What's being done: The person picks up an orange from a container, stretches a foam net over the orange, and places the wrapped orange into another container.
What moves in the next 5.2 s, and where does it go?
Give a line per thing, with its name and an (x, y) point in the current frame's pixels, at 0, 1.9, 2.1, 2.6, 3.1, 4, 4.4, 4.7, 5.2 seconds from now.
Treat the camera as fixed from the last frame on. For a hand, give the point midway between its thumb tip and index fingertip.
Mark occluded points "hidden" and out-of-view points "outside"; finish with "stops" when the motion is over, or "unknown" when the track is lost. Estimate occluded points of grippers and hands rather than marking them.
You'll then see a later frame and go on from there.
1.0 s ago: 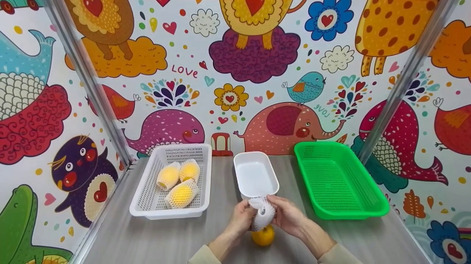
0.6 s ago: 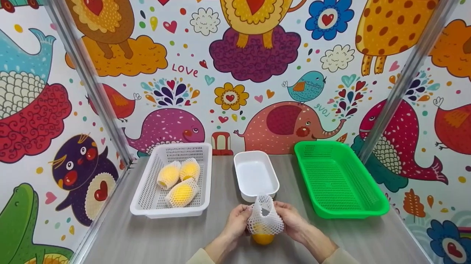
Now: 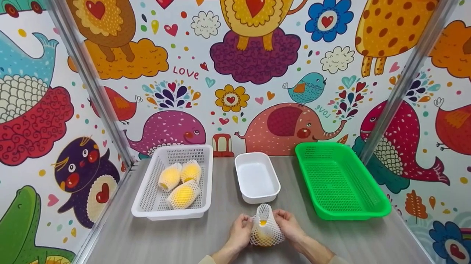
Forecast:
orange: (265, 234) (257, 221) (256, 220) (254, 220) (256, 215) (254, 208) (248, 203) stops
white foam net: (266, 227) (258, 219) (256, 218) (253, 218) (256, 215) (255, 209) (249, 205) stops
right hand: (270, 218) (268, 213) (266, 212) (262, 215) (263, 212) (261, 212) (259, 213) (259, 208) (258, 207)

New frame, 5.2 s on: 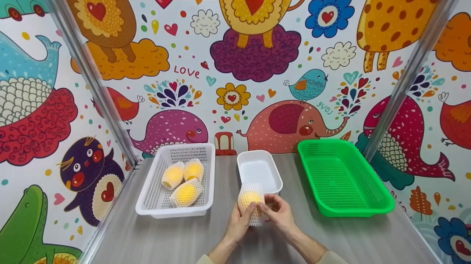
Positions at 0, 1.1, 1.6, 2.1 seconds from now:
orange: (251, 202) (198, 185) (169, 178) (166, 184)
white foam net: (252, 203) (199, 183) (171, 177) (167, 183)
left hand: (250, 202) (197, 186) (168, 183) (163, 192)
right hand: (260, 204) (228, 214) (212, 218) (208, 219)

